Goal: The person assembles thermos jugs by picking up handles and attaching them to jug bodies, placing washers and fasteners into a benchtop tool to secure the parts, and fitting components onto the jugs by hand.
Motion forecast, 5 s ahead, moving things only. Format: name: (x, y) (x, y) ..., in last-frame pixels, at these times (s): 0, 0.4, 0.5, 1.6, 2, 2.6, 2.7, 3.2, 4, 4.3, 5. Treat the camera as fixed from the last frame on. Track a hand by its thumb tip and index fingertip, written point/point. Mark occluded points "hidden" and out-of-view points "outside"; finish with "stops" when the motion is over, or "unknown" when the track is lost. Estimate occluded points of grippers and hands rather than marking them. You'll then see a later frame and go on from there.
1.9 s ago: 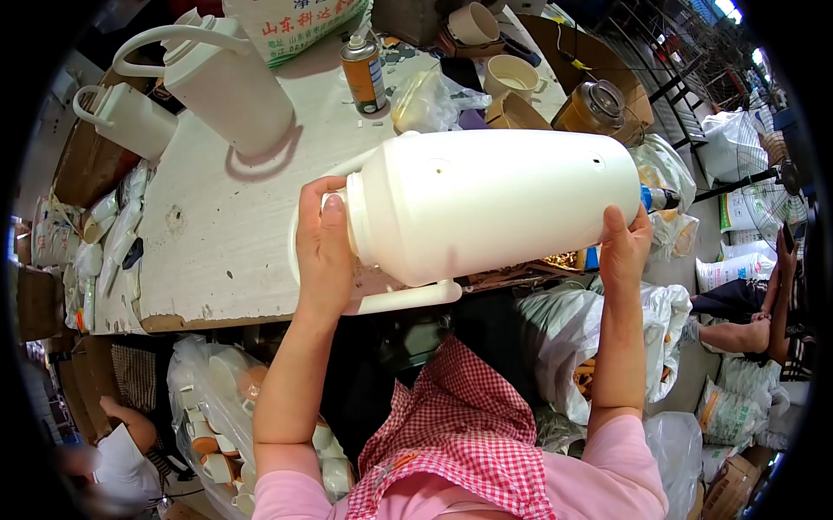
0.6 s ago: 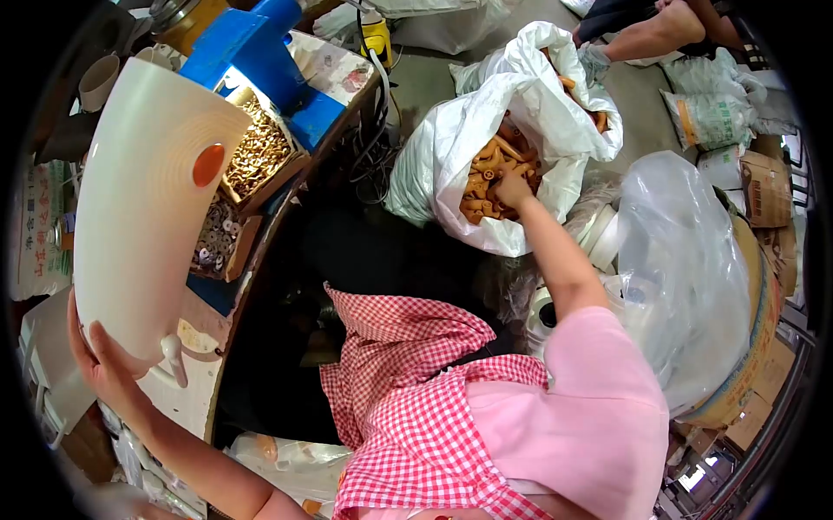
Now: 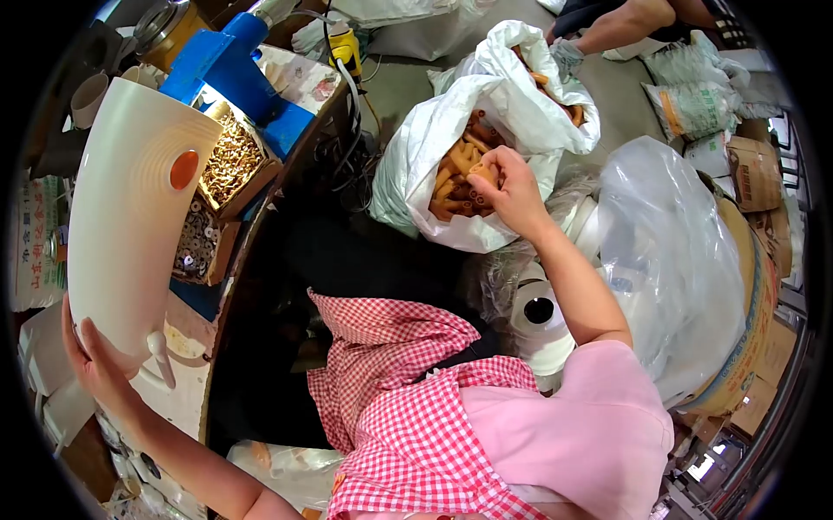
white thermos jug body: (130, 224) (135, 217) (130, 212) (96, 297) (104, 325) (116, 336) (116, 338) (107, 339) (100, 317) (106, 273) (128, 454)
orange curved handle: (482, 175) (457, 195) (440, 219) (301, 311) (56, 358) (67, 333) (63, 338) (58, 327) (41, 339) (39, 254) (85, 456)
left hand: (79, 318)/(69, 296) (83, 311)/(70, 292) (84, 310)/(69, 290) (92, 323)/(70, 313) (91, 328)/(71, 320) (90, 332)/(74, 319) (91, 333)/(73, 321) (89, 328)/(70, 320) (94, 328)/(65, 326) (50, 294)/(49, 287) (100, 479)/(103, 482)
right hand: (472, 177)/(489, 166) (451, 211)/(469, 191) (430, 225)/(443, 204) (294, 333)/(278, 296) (49, 365)/(53, 342) (64, 331)/(71, 309) (68, 336)/(70, 311) (75, 341)/(61, 318) unknown

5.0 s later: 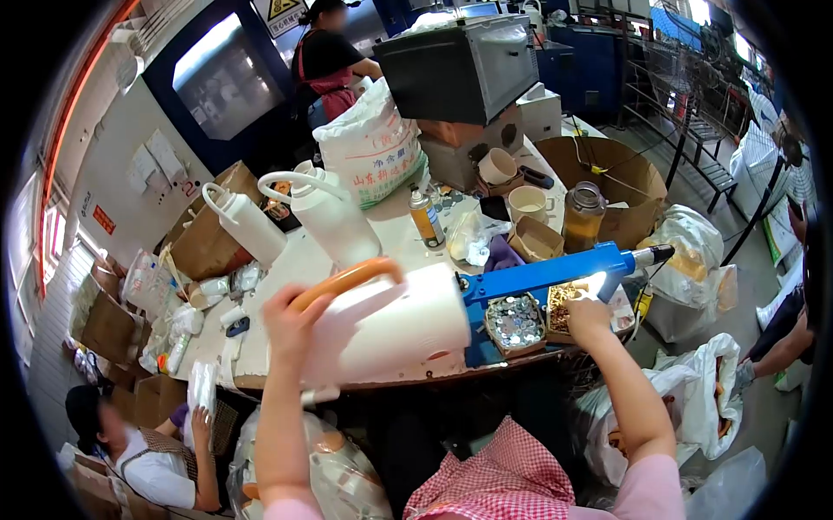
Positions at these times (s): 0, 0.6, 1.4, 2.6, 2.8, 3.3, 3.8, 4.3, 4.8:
white thermos jug body: (380, 331) (376, 406) (386, 402) stops
orange curved handle: (345, 279) (328, 378) (334, 379) stops
small metal washer: hidden hidden hidden hidden hidden hidden (495, 317) (447, 267) (447, 271)
left hand: (330, 295)/(319, 296) (310, 398)/(304, 401) (312, 399)/(308, 400) (310, 395)/(308, 393) stops
right hand: (573, 313)/(572, 314) (567, 313)/(570, 310) (452, 270)/(455, 266) (448, 274)/(453, 270) (455, 280)/(460, 273) (501, 322)/(502, 319) (501, 319)/(501, 315) (460, 270)/(457, 267) (472, 275)/(470, 272)

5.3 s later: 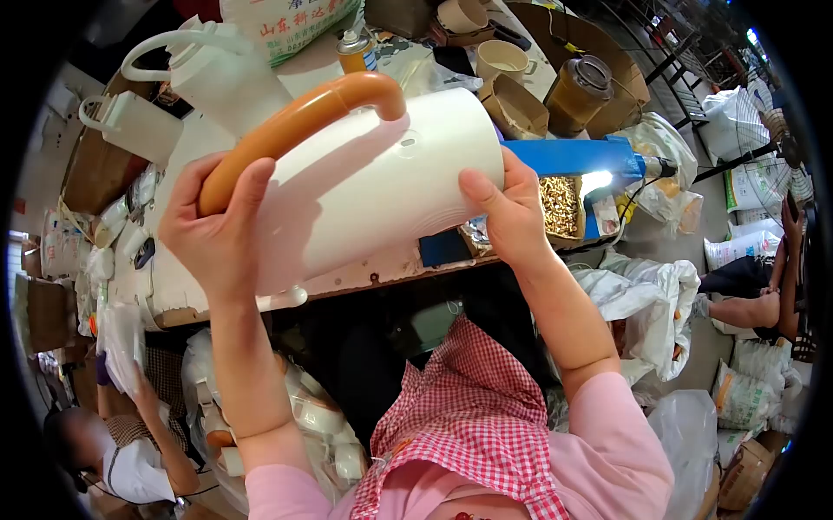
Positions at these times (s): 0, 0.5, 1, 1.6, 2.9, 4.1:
white thermos jug body: (371, 195) (399, 166) (407, 199) (442, 199) (448, 200) (422, 362)
orange curved handle: (302, 120) (337, 106) (396, 102) (393, 116) (416, 122) (346, 419)
left hand: (260, 160)/(233, 159) (294, 143)/(268, 142) (392, 98)/(366, 93) (429, 117)/(394, 126) (441, 135)/(402, 128) (347, 391)/(355, 371)
right hand: (464, 171)/(449, 149) (478, 166)/(464, 147) (474, 162)/(457, 157) (479, 157)/(462, 148) (479, 154)/(464, 156) (677, 477)/(677, 476)

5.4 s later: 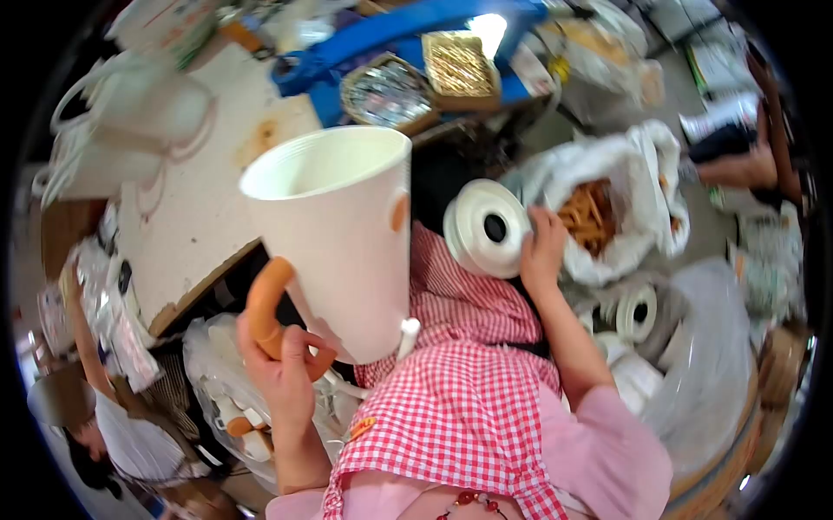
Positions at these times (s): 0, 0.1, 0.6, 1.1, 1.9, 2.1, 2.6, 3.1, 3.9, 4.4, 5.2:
white thermos jug body: (338, 247) (337, 251) (383, 265) (365, 270) (261, 311) (104, 299) (107, 275) stops
orange curved handle: (267, 312) (263, 316) (331, 329) (350, 325) (187, 368) (104, 336) (105, 275) stops
white round jug base: (488, 229) (493, 225) (469, 150) (470, 156) (415, 146) (182, 225) (162, 263) stops
white thermos jug body: (154, 101) (154, 101) (154, 101) (154, 101) (154, 101) (154, 101) (154, 101) (133, 217) (386, 296) (376, 284) (378, 278)
small brass rivet: hidden hidden hidden hidden hidden hidden hidden hidden hidden (424, 65) (269, 51)
left hand: (290, 322)/(265, 297) (288, 330)/(267, 309) (358, 347)/(338, 317) (364, 348)/(338, 290) (212, 373)/(175, 343) (115, 321)/(108, 312) (91, 194)/(73, 162) (46, 314)/(35, 324) (289, 343)/(267, 318) (300, 335)/(266, 307) (293, 314)/(258, 286)
right hand: (524, 235)/(530, 209) (487, 270)/(485, 241) (480, 241)/(457, 142) (438, 220)/(426, 162) (511, 62)/(457, 68) (464, 122)/(438, 137) (405, 190)/(398, 193) (301, 209)/(304, 194) (471, 66)/(476, 68) (426, 67)/(433, 61) (270, 42)/(263, 42)

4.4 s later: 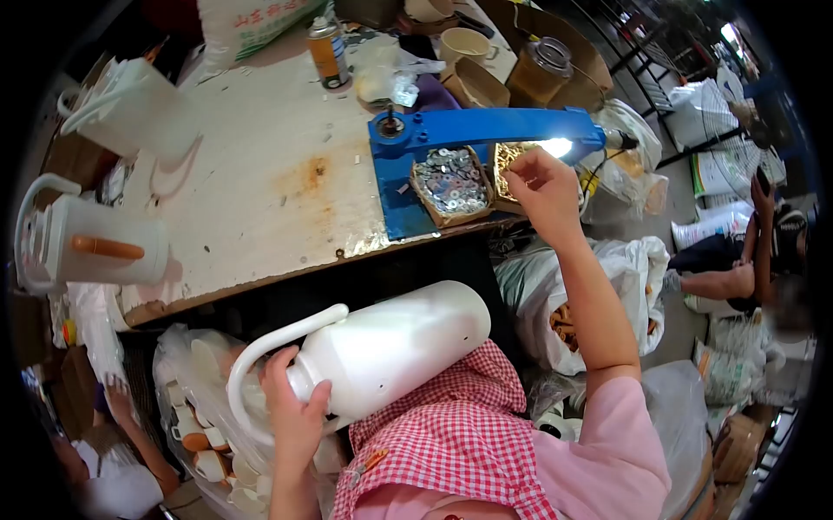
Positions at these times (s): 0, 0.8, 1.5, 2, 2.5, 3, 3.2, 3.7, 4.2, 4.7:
white thermos jug body: (391, 348) (387, 344) (386, 342) (375, 346) (378, 349) (390, 337) (390, 337) (390, 336) (279, 283) (394, 145)
small brass rivet: (505, 172) (389, 106) (390, 109) (390, 109) (390, 110) (390, 110) (390, 110) (390, 110) (390, 110) hidden
left hand: (326, 387)/(294, 352) (327, 367)/(293, 331) (325, 363)/(293, 326) (320, 364)/(282, 330) (323, 370)/(288, 332) (328, 359)/(296, 317) (328, 358)/(292, 320) (316, 345)/(293, 316) (161, 347)/(173, 333) (233, 140)/(261, 141)
right hand: (508, 176)/(515, 173) (397, 100)/(389, 95) (393, 103)/(390, 99) (452, 170)/(455, 176) (466, 184)/(462, 183) (406, 110)/(399, 99) (397, 98)/(391, 91) (403, 109)/(400, 105) (351, 238)/(348, 218) (534, 107)/(520, 96)

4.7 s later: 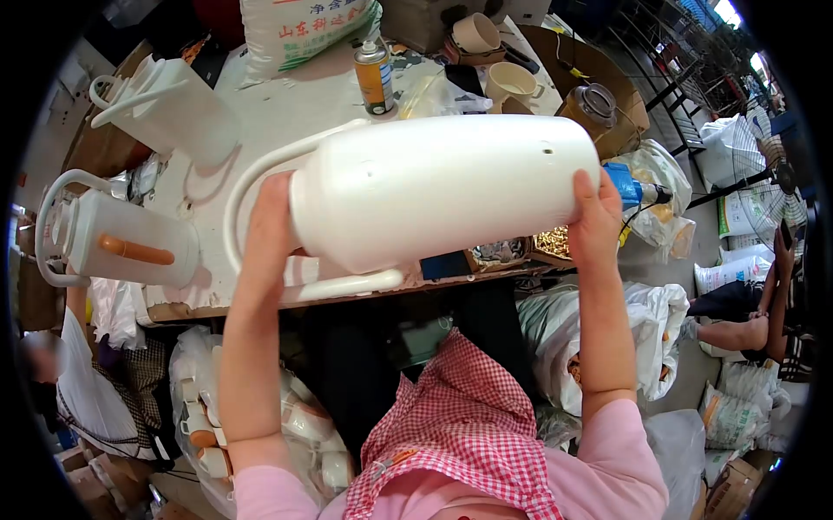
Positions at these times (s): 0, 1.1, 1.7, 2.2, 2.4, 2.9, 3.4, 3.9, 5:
white thermos jug body: (440, 190) (494, 181) (539, 193) (482, 171) (478, 170) (507, 175) (519, 192) (504, 189) (468, 223)
orange curved handle: hidden hidden hidden hidden hidden (642, 346) (486, 410) (473, 400) (523, 185)
left hand: (281, 175)/(308, 175) (356, 151)/(378, 164) (461, 161)/(447, 121) (433, 142)/(419, 116) (427, 142)/(414, 112) (450, 153)/(433, 120) (479, 180)/(444, 131) (478, 181)/(441, 136) (455, 195)/(428, 144)
right hand: (582, 171)/(568, 156) (617, 173)/(604, 159) (621, 200)/(616, 196) (579, 351)/(584, 349) (576, 339)/(579, 337) (630, 341)/(639, 335) (529, 382)/(525, 370) (488, 414)/(477, 397) (448, 126)/(466, 147)

